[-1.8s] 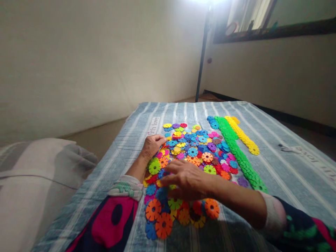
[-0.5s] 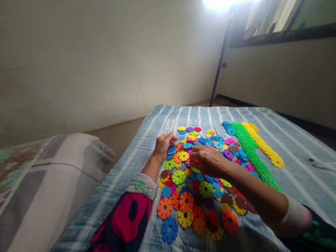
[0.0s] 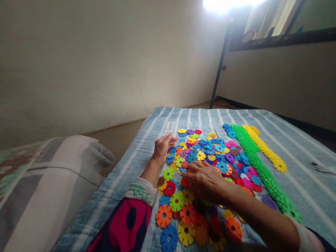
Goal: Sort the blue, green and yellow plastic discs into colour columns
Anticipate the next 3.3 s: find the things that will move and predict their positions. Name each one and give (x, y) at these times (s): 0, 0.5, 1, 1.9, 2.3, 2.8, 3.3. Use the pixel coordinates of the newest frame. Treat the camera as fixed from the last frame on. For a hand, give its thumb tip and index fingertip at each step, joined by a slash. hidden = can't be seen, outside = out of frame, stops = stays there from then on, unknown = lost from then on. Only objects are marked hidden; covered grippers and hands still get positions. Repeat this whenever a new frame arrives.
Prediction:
left hand: (173, 133)/(175, 140) (172, 133)/(175, 138) (175, 133)/(176, 139) (177, 134)/(178, 138) (177, 134)/(178, 138) (179, 135)/(179, 138) (189, 141)/(187, 141)
right hand: (188, 186)/(187, 184) (188, 169)/(187, 160) (193, 179)/(191, 174) (208, 153)/(210, 151) (191, 161)/(188, 158) (192, 160)/(191, 160) (210, 177)/(207, 176)

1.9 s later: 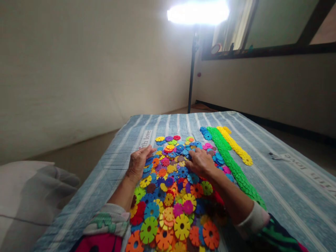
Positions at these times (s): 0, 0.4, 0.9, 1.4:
left hand: (153, 146)/(155, 150) (153, 146)/(155, 149) (155, 147)/(156, 149) (166, 152)/(165, 152)
right hand: (186, 162)/(189, 158) (169, 174)/(165, 170) (170, 172)/(170, 171) (188, 188)/(185, 187)

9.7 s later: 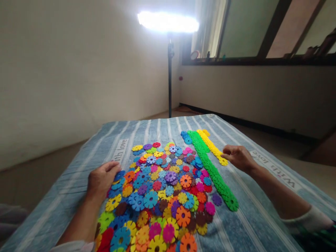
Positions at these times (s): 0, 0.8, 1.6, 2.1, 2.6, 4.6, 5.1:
small yellow plastic disc: (223, 155) (215, 135) (208, 133) stops
left hand: (120, 167)/(119, 164) (121, 165)/(119, 165) (122, 166)/(120, 166) (121, 166)/(120, 165) (130, 166)/(126, 165) (128, 167)/(125, 162) (127, 167)/(125, 163)
right hand: (222, 156)/(225, 158) (219, 138)/(211, 136) (209, 135)/(206, 132) (210, 135)/(207, 131) (220, 147)/(216, 144) (186, 162)/(183, 159) (183, 163)/(180, 163)

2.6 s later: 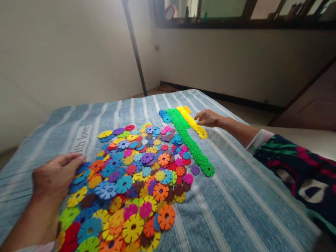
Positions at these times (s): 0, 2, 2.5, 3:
right hand: (198, 123)/(194, 122) (160, 143)/(157, 141) (157, 145)/(154, 145) (160, 143)/(155, 146)

